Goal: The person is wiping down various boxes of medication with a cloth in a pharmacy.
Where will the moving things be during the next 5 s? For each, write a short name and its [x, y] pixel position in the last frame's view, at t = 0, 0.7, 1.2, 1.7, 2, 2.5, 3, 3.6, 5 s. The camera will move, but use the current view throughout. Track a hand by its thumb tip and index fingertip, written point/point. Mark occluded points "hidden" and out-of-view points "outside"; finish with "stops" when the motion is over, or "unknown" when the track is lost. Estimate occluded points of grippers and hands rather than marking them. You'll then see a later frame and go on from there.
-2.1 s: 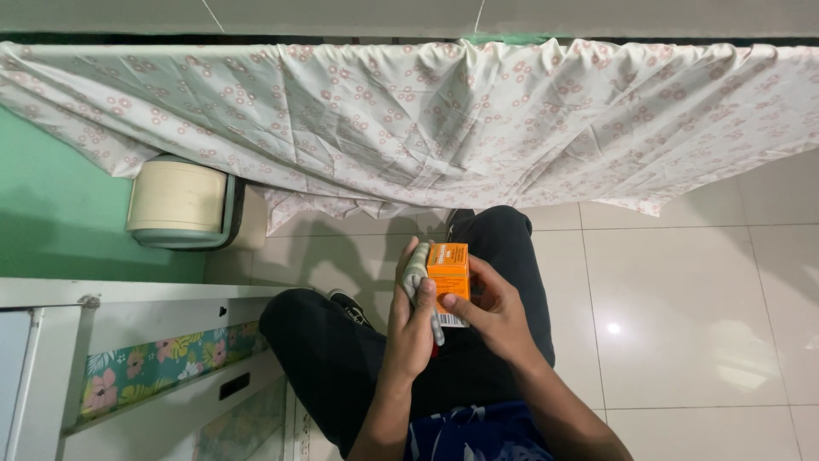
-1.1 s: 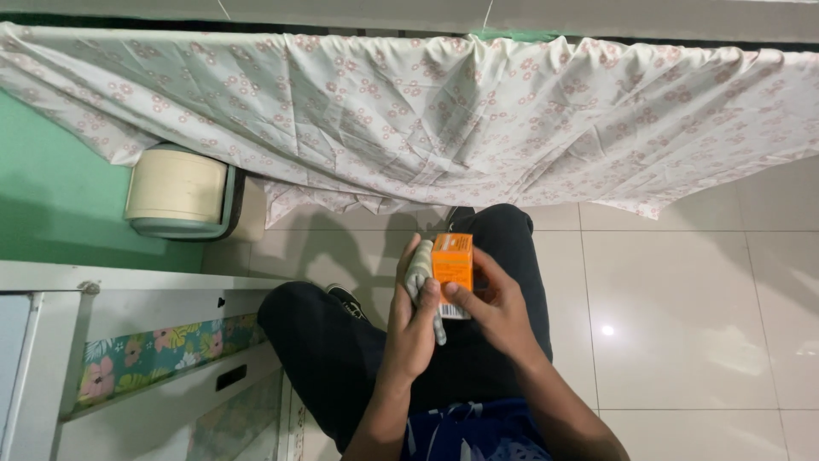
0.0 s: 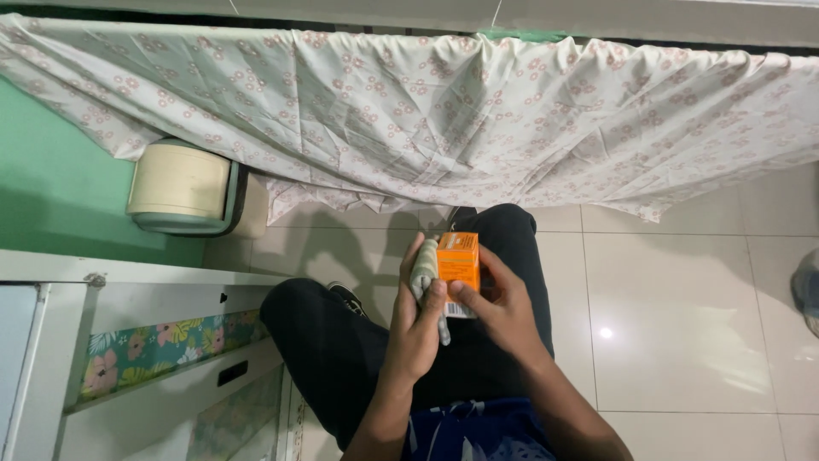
orange medicine box: [458, 270] [454, 276] [464, 266] [464, 267] [452, 281] [447, 279] [462, 272] [457, 271] [441, 280]
grey striped cloth: [425, 271] [423, 270] [430, 276] [431, 280] [418, 269] [409, 271] [424, 278] [419, 281] [406, 288]
left hand: [439, 283]/[422, 241] [438, 277]/[421, 235] [446, 281]/[427, 235] [445, 286]/[429, 243] [436, 278]/[417, 234] [427, 281]/[406, 236] [437, 274]/[420, 234] [430, 286]/[410, 243] [420, 292]/[403, 251]
right hand: [455, 291]/[460, 249] [443, 298]/[455, 254] [450, 284]/[464, 245] [458, 287]/[463, 245] [443, 301]/[452, 256] [435, 298]/[447, 252] [469, 276]/[457, 257] [456, 283]/[456, 247] [436, 305]/[437, 266]

